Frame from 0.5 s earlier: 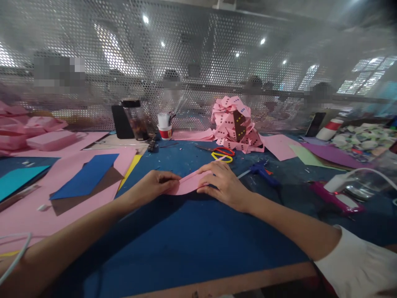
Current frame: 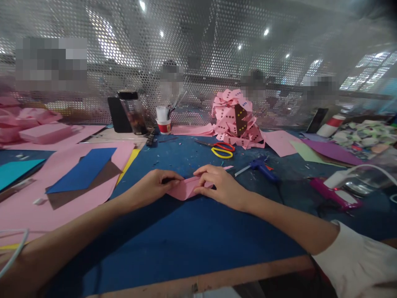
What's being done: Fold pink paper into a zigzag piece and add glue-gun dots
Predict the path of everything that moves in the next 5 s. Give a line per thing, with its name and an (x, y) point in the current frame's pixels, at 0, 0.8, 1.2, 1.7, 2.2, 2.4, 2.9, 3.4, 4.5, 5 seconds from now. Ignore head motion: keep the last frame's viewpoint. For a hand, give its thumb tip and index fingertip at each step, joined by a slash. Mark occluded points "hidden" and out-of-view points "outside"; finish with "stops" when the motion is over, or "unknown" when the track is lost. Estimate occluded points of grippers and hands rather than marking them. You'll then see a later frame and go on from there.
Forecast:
left hand: (180, 182)/(185, 183) (192, 208)/(204, 203) (195, 216)/(203, 201) (196, 216)/(204, 201) (195, 217)/(203, 203) (194, 217)/(202, 203) (195, 216)/(202, 204) (195, 216)/(201, 203) (195, 214)/(201, 200) (194, 213)/(200, 201)
right hand: (196, 192)/(201, 189) (195, 187)/(200, 186) (201, 181)/(199, 182) (202, 184)/(200, 184) (200, 188)/(199, 186) (201, 188)/(199, 185) (200, 194)/(198, 185) (200, 194)/(198, 185) (201, 196)/(198, 186) (208, 195)/(198, 186)

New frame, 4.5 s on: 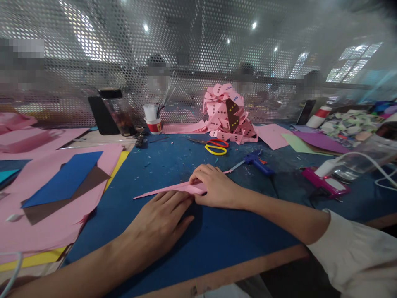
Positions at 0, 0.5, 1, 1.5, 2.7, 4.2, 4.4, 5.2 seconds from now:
left hand: (190, 215)/(196, 200) (190, 214)/(195, 201) (191, 213)/(198, 201) (193, 211)/(199, 200) (182, 208)/(192, 203) (182, 196)/(186, 195) (180, 197)/(186, 194) (173, 200)/(186, 197)
right hand: (196, 196)/(193, 185) (203, 194)/(192, 185) (207, 191)/(194, 187) (200, 194)/(193, 185) stops

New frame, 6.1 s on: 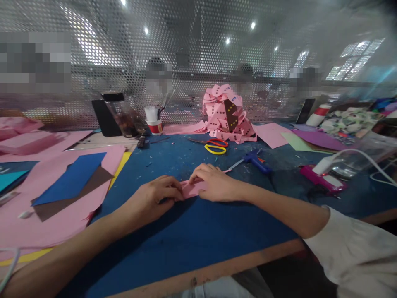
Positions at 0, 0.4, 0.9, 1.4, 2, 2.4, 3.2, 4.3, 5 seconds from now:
folded pink paper: (189, 189) (189, 190) (187, 189) (187, 189) (180, 172) (168, 161) (166, 155) (165, 161) (168, 162)
red and yellow scissors: (213, 146) (213, 146) (213, 146) (213, 146) (213, 146) (213, 145) (216, 175) (210, 189) (210, 191)
left hand: (172, 197)/(185, 203) (169, 196)/(181, 204) (174, 186)/(182, 182) (176, 186)/(180, 185) (167, 174)/(168, 175) (158, 166)/(161, 166) (161, 164)/(162, 162) (168, 173)/(171, 171) (171, 178)/(175, 175)
right hand: (202, 192)/(192, 185) (208, 191)/(192, 185) (201, 178)/(197, 177) (198, 178)/(197, 177) (213, 146)/(214, 141) (216, 145)/(219, 141) (210, 177)/(220, 177) (202, 192)/(216, 190) (202, 195)/(216, 194)

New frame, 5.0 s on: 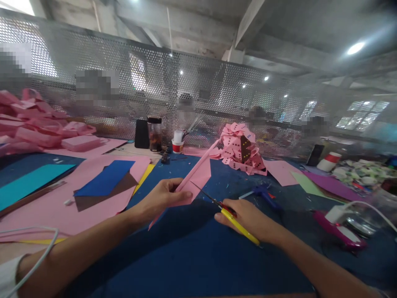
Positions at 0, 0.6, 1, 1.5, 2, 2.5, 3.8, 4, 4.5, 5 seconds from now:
right hand: (216, 217)/(227, 219) (217, 216)/(229, 220) (217, 216)/(229, 220) (218, 216)/(229, 221) (218, 216)/(230, 221) (219, 215)/(231, 220) (226, 218)/(231, 220) stops

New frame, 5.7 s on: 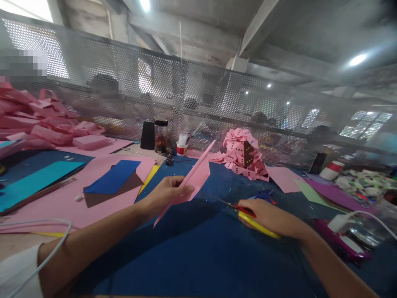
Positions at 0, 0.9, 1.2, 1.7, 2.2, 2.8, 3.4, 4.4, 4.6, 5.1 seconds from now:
folded pink paper: (194, 180) (200, 197) (199, 200) (201, 208) (199, 212) (198, 216) (199, 223) stops
red and yellow scissors: (244, 214) (226, 184) stops
left hand: (198, 188)/(194, 191) (201, 206)/(199, 207) (202, 209)/(202, 207) (201, 219)/(202, 214) (205, 207)/(205, 207) (203, 208)/(200, 211) (194, 215)/(200, 218) (200, 214)/(201, 217) stops
right hand: (241, 216)/(246, 221) (231, 172)/(229, 169) (219, 211)/(210, 205) (214, 215)/(211, 213) (214, 216)/(212, 215) (213, 215)/(211, 215) (210, 219)/(211, 219) (210, 215)/(211, 216) stops

